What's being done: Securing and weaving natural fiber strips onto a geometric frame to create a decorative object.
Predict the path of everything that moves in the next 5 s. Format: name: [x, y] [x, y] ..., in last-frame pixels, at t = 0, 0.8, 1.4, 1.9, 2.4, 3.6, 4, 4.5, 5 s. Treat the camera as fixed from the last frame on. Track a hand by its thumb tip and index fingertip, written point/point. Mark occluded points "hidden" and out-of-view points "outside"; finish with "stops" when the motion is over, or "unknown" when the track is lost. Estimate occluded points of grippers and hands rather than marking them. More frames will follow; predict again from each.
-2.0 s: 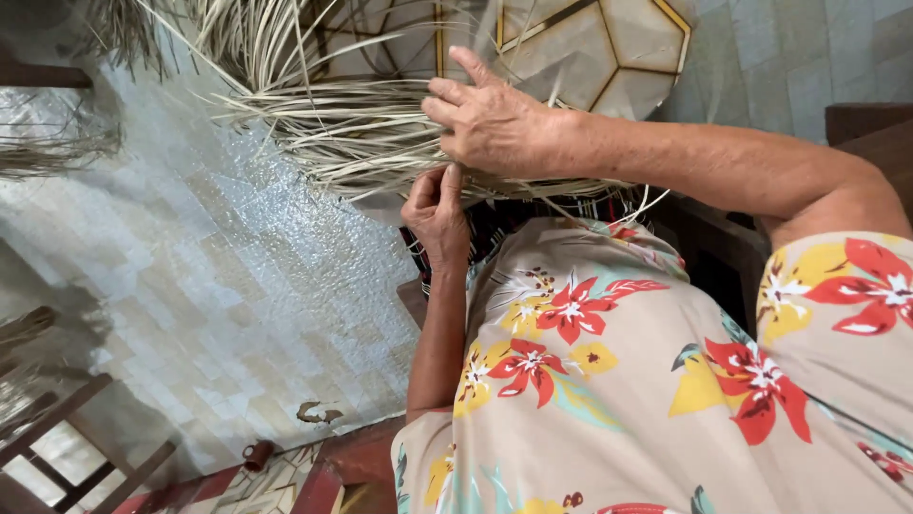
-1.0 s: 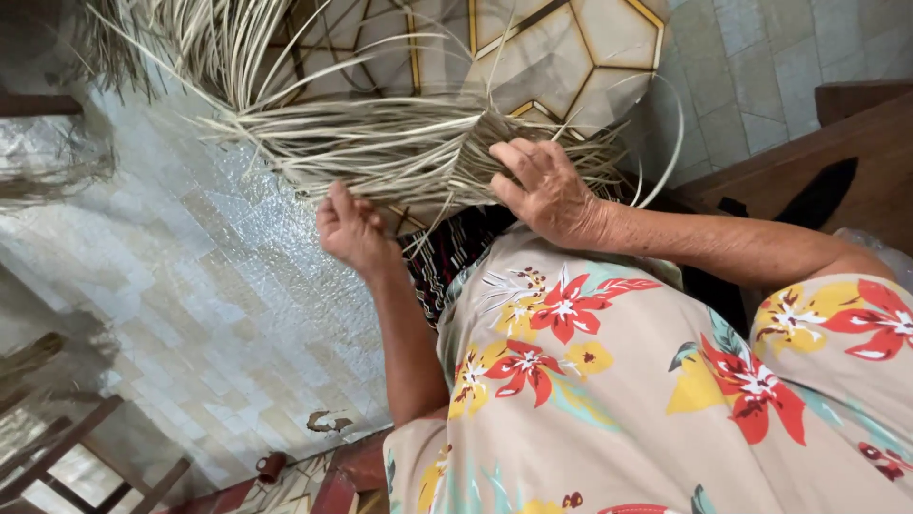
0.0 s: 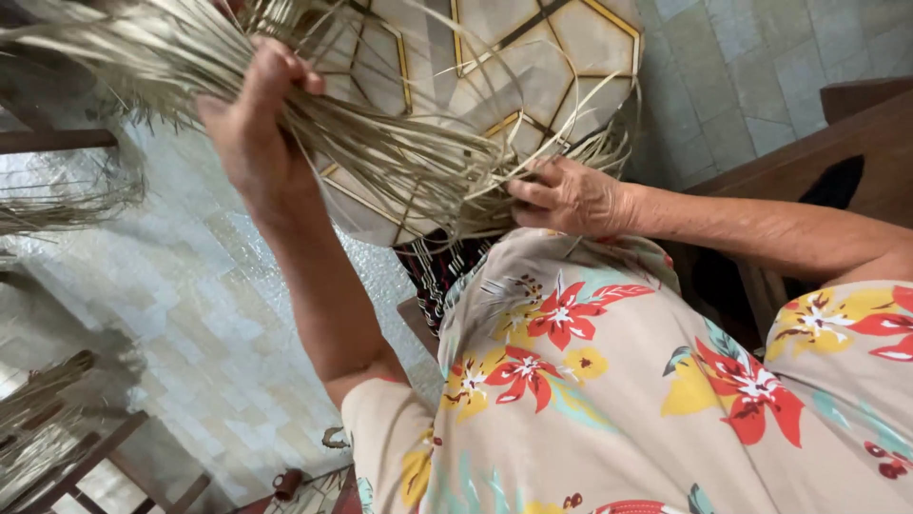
partly woven straw piece with long loose strips: [464, 178] [449, 159] [446, 162] [406, 150] [412, 146] [429, 141] [424, 148] [421, 147] [419, 142]
left hand: [283, 61]/[276, 47] [425, 130]/[417, 147] [437, 167]/[415, 178] [401, 162]/[387, 179] [366, 141]/[391, 168] [429, 124]/[419, 145] [361, 113]/[369, 159] [353, 178]/[347, 174] [345, 195]/[336, 190]
right hand: [525, 206]/[516, 210] [536, 157]/[526, 161] [591, 145]/[576, 136] [595, 67]/[591, 45] [437, 177]/[425, 168] [443, 190]/[426, 173] [443, 184]/[438, 178] [445, 174]/[440, 166] [446, 151]/[440, 157]

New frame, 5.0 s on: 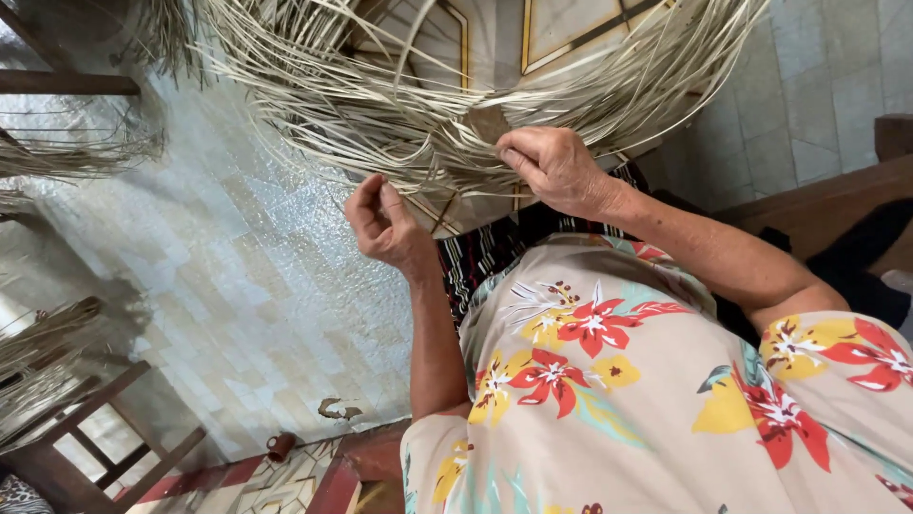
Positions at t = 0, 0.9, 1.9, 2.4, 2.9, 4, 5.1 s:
partly woven straw piece with long loose strips: [474, 136] [471, 135] [479, 144] [480, 149] [481, 147] [481, 154] [474, 143]
left hand: [389, 183]/[380, 177] [442, 202]/[445, 195] [426, 172]/[409, 166] [307, 122]/[318, 137] [438, 161]/[430, 165] [444, 148]/[446, 172] [401, 173]/[429, 171]
right hand: [500, 148]/[493, 153] [486, 199]/[493, 137] [497, 180]/[498, 166] [497, 180]/[498, 174] [488, 176]/[488, 137] [490, 188]/[488, 182] [493, 187]/[497, 130]

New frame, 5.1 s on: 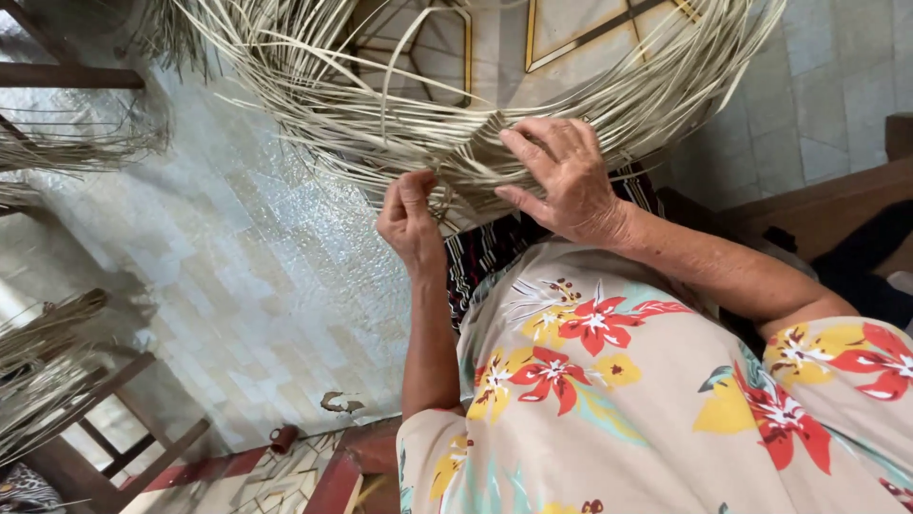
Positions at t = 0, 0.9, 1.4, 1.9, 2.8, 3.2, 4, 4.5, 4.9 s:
left hand: [405, 177]/[432, 174] [453, 179]/[440, 170] [433, 169]/[444, 170] [448, 152]/[449, 170] [477, 179]/[459, 171] [470, 170]/[460, 156] [470, 158]/[455, 153] [418, 160]/[440, 185] [435, 150]/[453, 150]
right hand: [496, 191]/[501, 135] [510, 163]/[503, 162] [507, 182]/[504, 147] [518, 184]/[518, 180] [494, 232]/[478, 210] [535, 150]/[500, 137] [542, 162]/[527, 169] [524, 175]/[521, 164] [494, 165]/[495, 155]

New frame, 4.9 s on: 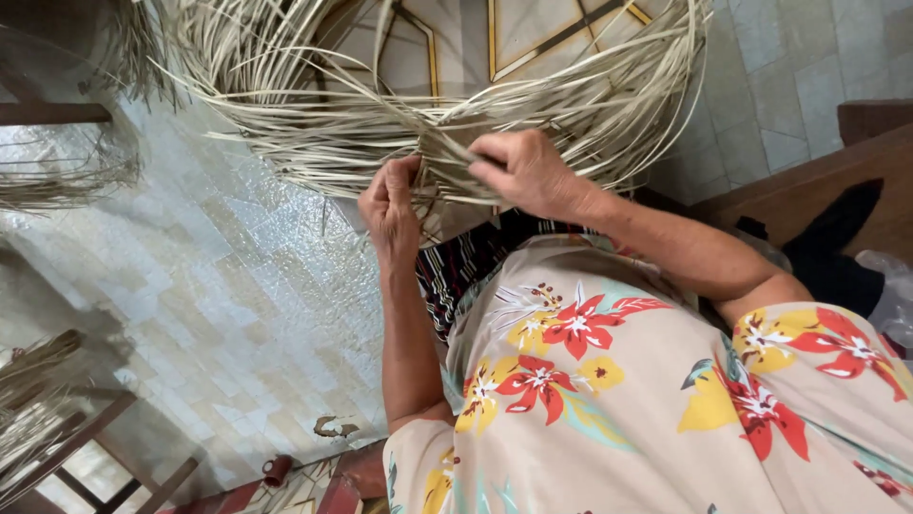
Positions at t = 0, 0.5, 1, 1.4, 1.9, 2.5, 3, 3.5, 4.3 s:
left hand: [405, 158]/[423, 158] [421, 184]/[417, 177] [430, 194]/[427, 189] [425, 182]/[424, 171] [436, 176]/[434, 162] [434, 189]/[432, 198] [379, 219]/[372, 222] [436, 181]/[430, 179] [437, 181]/[431, 178]
right hand: [465, 171]/[465, 160] [462, 188]/[457, 187] [478, 180]/[487, 177] [485, 182]/[493, 186] [462, 188]/[474, 199] [464, 196]/[458, 203] [464, 191]/[459, 199] [464, 193]/[459, 199] [493, 168]/[486, 158]

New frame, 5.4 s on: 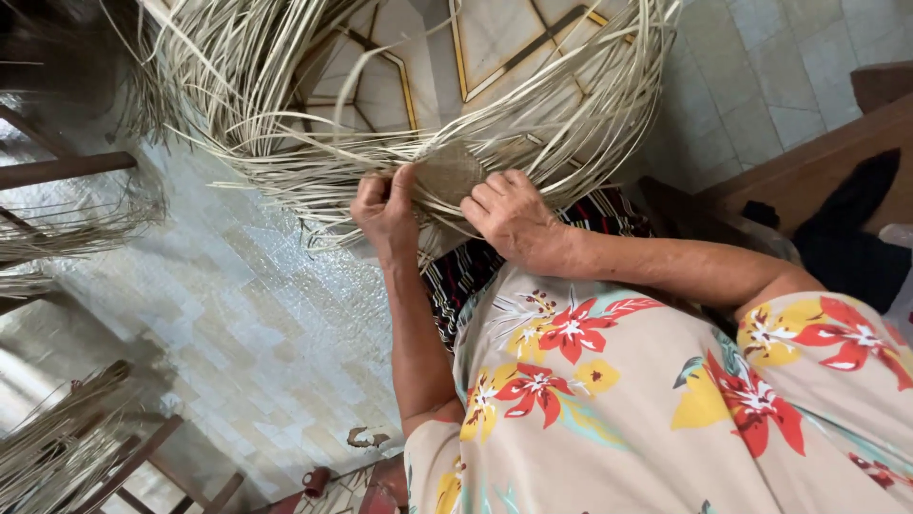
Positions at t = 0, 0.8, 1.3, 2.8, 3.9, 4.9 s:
partly woven straw piece with long loose strips: [445, 174] [430, 189] [430, 187] [427, 175] [426, 175] [419, 186]
left hand: [408, 166]/[403, 184] [435, 206]/[394, 178] [431, 202]/[388, 178] [491, 201]/[449, 163] [489, 193]/[440, 153] [406, 237]/[401, 224]
right hand: [470, 213]/[467, 203] [463, 236]/[455, 221] [474, 151]/[483, 163] [466, 177]/[481, 169] [470, 169]/[484, 170] [457, 214]/[459, 205]

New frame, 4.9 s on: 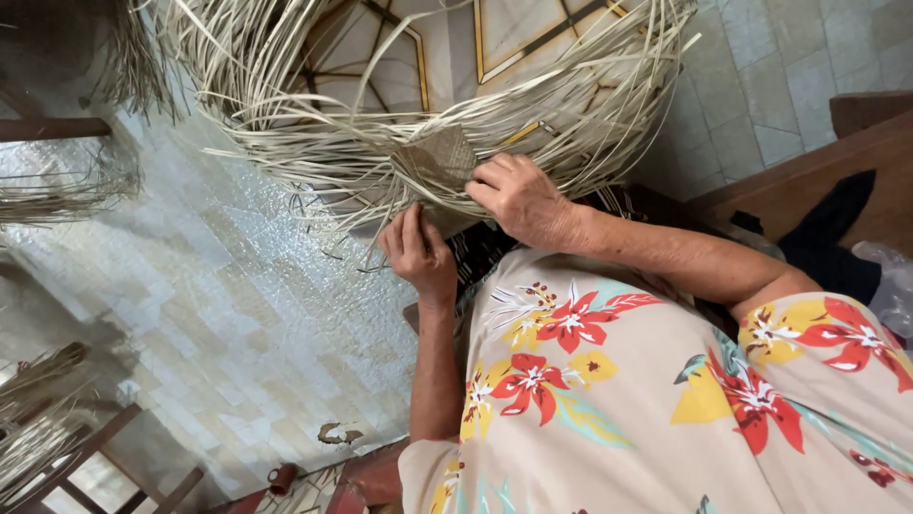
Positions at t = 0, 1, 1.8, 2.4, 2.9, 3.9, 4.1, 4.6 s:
partly woven straw piece with long loose strips: [435, 166] [435, 167] [443, 162] [453, 165] [452, 175] [450, 182] stops
left hand: [418, 216]/[416, 202] [385, 213]/[379, 207] [441, 225]/[428, 225] [422, 223]/[417, 222] [414, 200]/[413, 196] [428, 200]/[425, 194] [428, 201]/[427, 194] [430, 208]/[425, 202]
right hand: [471, 198]/[473, 189] [460, 181]/[449, 184] [447, 199]/[441, 172] [478, 205]/[458, 183] [460, 204]/[460, 189] [463, 204]/[447, 188] [461, 209]/[461, 211] [456, 200]/[461, 201]

